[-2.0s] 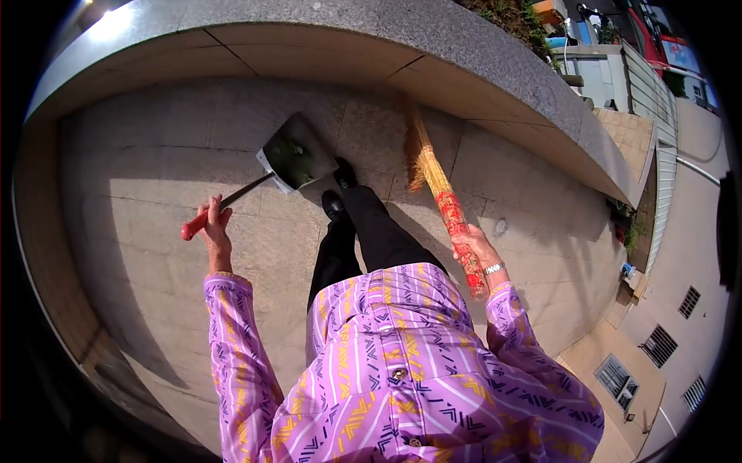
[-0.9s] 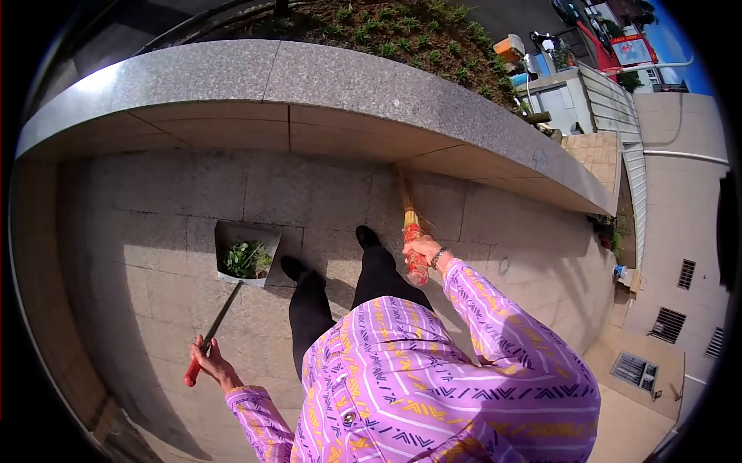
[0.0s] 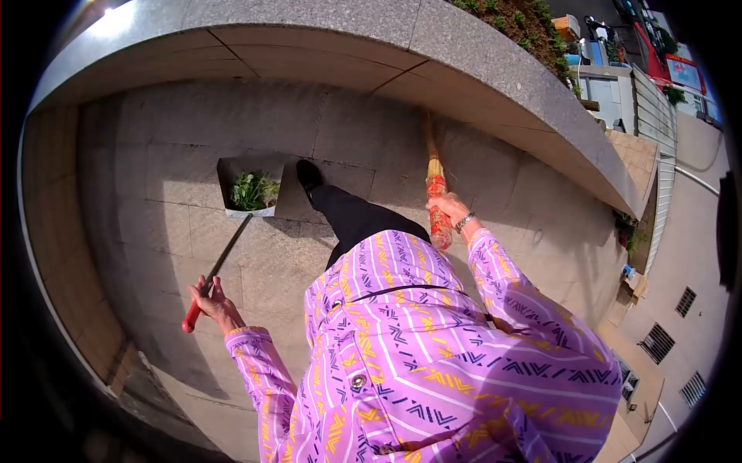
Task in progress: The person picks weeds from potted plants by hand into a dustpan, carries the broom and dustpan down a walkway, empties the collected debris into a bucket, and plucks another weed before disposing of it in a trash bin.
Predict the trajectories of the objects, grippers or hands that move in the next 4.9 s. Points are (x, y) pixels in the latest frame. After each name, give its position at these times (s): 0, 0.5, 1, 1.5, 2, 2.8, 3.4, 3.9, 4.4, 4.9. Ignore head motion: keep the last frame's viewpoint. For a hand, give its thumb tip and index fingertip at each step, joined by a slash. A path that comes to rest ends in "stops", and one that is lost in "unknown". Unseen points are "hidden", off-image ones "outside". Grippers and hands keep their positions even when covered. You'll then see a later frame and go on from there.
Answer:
straw broom with red patterned handle: (436, 177) (317, 154) (352, 169) (210, 175) (207, 159) (180, 122) (194, 127) (146, 165) (147, 140) (123, 110)
metal dustpan with long red-grip handle: (250, 204) (223, 186) (186, 193) (159, 204) (143, 208) (128, 207) (125, 204) (125, 208) (131, 221) (120, 227)
pile of green weeds: (252, 191) (224, 176) (186, 182) (161, 196) (141, 199) (125, 198) (125, 195) (124, 199) (126, 214) (116, 219)
left hand: (188, 286)/(198, 282) (156, 256)/(165, 256) (141, 231)/(148, 234) (126, 224)/(135, 227) (119, 238)/(127, 242) (106, 260)/(114, 260) (109, 231)/(118, 236) (116, 241)/(122, 245) (123, 277)/(130, 278) (113, 291)/(121, 291)
right hand: (427, 205)/(432, 202) (343, 200)/(352, 188) (359, 204)/(368, 203) (238, 216)/(247, 199) (234, 195)/(239, 177) (203, 141)/(211, 129) (219, 150)/(227, 136) (167, 170)/(176, 161) (167, 151)/(172, 137) (138, 112)/(144, 102)

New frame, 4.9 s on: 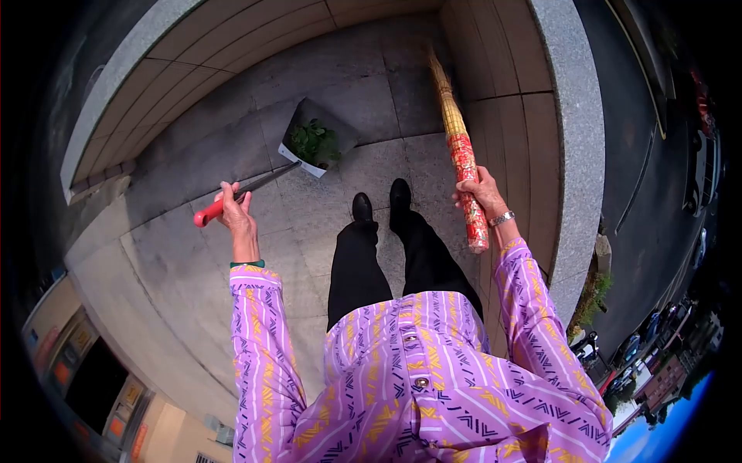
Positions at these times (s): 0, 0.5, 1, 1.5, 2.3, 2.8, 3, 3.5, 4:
straw broom with red patterned handle: (457, 132) (395, 171) (470, 117) (473, 161) (395, 230) (525, 146) (484, 152) (518, 173) (505, 180)
metal dustpan with long red-grip handle: (306, 155) (306, 163) (306, 167) (298, 168) (306, 182) (321, 165) stops
pile of green weeds: (312, 141) (313, 151) (310, 155) (304, 157) (314, 176) (326, 154) stops
left hand: (224, 182)/(229, 189) (238, 178)/(241, 186) (222, 206)/(229, 210) (220, 202)/(224, 208) (243, 186)/(246, 194) (242, 194)/(244, 199) (241, 194)/(243, 198) (241, 199)/(242, 202) (239, 202)/(240, 204)
right hand: (460, 185)/(466, 171) (415, 238)/(416, 215) (456, 141)/(470, 131) (491, 219)/(495, 193) (433, 293)/(436, 257) (515, 169)/(520, 169) (478, 202)/(491, 189) (513, 228)/(520, 217) (518, 242)/(525, 223)

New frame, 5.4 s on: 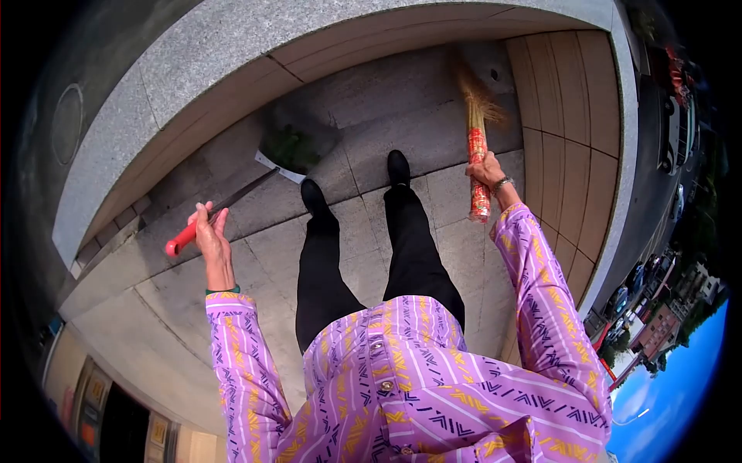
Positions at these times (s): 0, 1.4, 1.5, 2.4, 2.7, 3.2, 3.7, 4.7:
straw broom with red patterned handle: (477, 130) (372, 200) (401, 185) (377, 170) (409, 128) (316, 194) (309, 155) (183, 258)
metal dustpan with long red-grip handle: (283, 163) (241, 183) (237, 183) (220, 195) (223, 197) (219, 215) (208, 216) (241, 310)
pile of green weeds: (289, 149) (241, 166) (237, 169) (220, 182) (221, 185) (219, 205) (205, 204) (234, 306)
left hand: (198, 204)/(204, 209) (185, 215)/(189, 220) (180, 222)/(185, 225) (180, 232)/(184, 236) (175, 246)/(179, 249) (179, 240)/(183, 244) (187, 267)/(193, 268) (258, 358)/(261, 356)
right hand: (469, 172)/(481, 161) (428, 268)/(432, 243) (441, 257)/(447, 236) (415, 235)/(421, 219) (424, 173)/(434, 165) (351, 245)/(358, 221) (354, 202)/(361, 183) (210, 256)/(217, 244)

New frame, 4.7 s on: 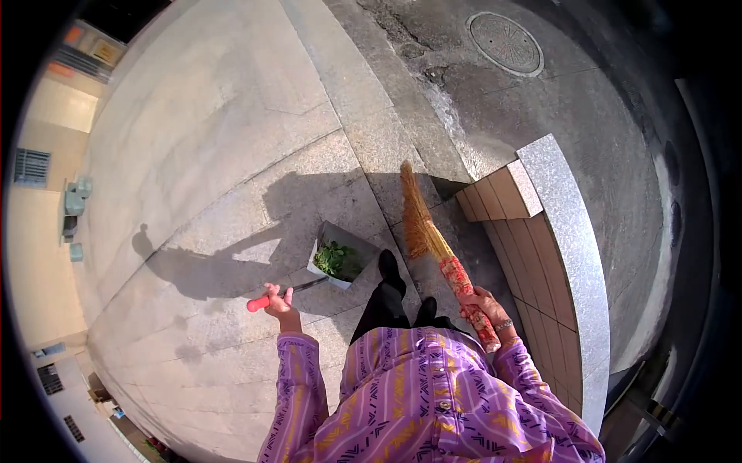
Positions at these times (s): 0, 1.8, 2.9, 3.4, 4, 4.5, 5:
straw broom with red patterned handle: (439, 248) (399, 14) outside outside outside outside outside
metal dustpan with long red-grip handle: (333, 269) outside outside outside outside outside outside
pile of green weeds: (336, 260) outside outside outside outside outside outside
left hand: (272, 286)/(269, 286) outside/(229, 4) outside outside outside outside outside
right hand: (466, 297)/(464, 295) (409, 15)/(410, 14) outside outside outside outside outside

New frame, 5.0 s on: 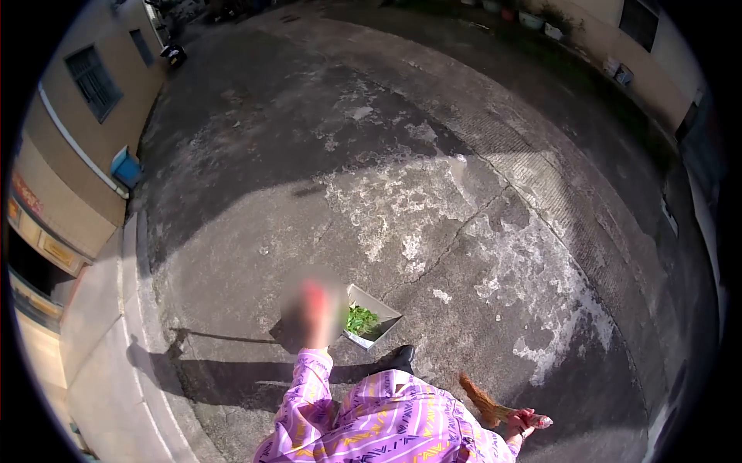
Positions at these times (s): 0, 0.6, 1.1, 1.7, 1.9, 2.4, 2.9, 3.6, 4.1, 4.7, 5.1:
straw broom with red patterned handle: (496, 412) (582, 293) (573, 202) (585, 168) (583, 146) (591, 108) (595, 103) (605, 91) (609, 88) stops
metal dustpan with long red-grip handle: (363, 325) (449, 174) (499, 106) (524, 90) (533, 81) (544, 71) (562, 64) (577, 59) (590, 59) (598, 57) (605, 59)
pile of green weeds: (361, 321) (447, 170) (498, 104) (524, 90) (533, 80) (544, 71) (562, 64) (577, 59) (591, 60) (598, 57) (606, 59)
left hand: (326, 293)/(321, 299) (417, 150)/(413, 159) (476, 86)/(475, 93) (503, 69)/(501, 73) (515, 60)/(513, 63) (529, 55)/(528, 57) (550, 48)/(549, 50) (568, 47)/(568, 49) (582, 46)/(581, 46) (594, 50)/(593, 51) (605, 56)/(604, 57)
right hand: (537, 415)/(536, 412) (591, 287)/(589, 284) (593, 204)/(589, 204) (599, 169)/(597, 165) (600, 150)/(598, 148) (603, 111)/(600, 109) (605, 107)/(603, 105) (612, 94)/(611, 92) (616, 91)/(614, 90) stops

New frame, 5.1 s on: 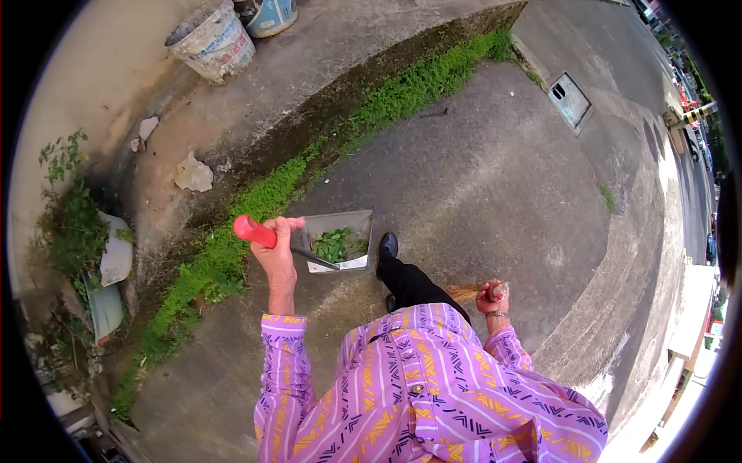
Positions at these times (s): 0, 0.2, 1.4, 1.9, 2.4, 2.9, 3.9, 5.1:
straw broom with red patterned handle: (475, 293) (464, 277) (396, 156) (408, 159) (444, 140) (536, 113) (485, 258) (486, 245)
metal dustpan with long red-grip handle: (336, 251) (326, 188) outside outside outside (488, 28) (504, 106) (448, 102)
pile of green weeds: (335, 245) (326, 180) outside hidden hidden hidden hidden hidden
left hand: (281, 217)/(292, 225) (285, 138)/(290, 153) (59, 103)/(70, 96) (73, 94)/(84, 90) (144, 9)/(153, 13) outside (433, 13)/(433, 28) (413, 35)/(407, 48)
right hand: (500, 279)/(495, 282) (489, 262)/(482, 264) (432, 152)/(420, 148) (430, 151)/(424, 148) (456, 141)/(449, 141) (490, 135)/(499, 144) (478, 270)/(471, 271) (486, 262)/(479, 261)

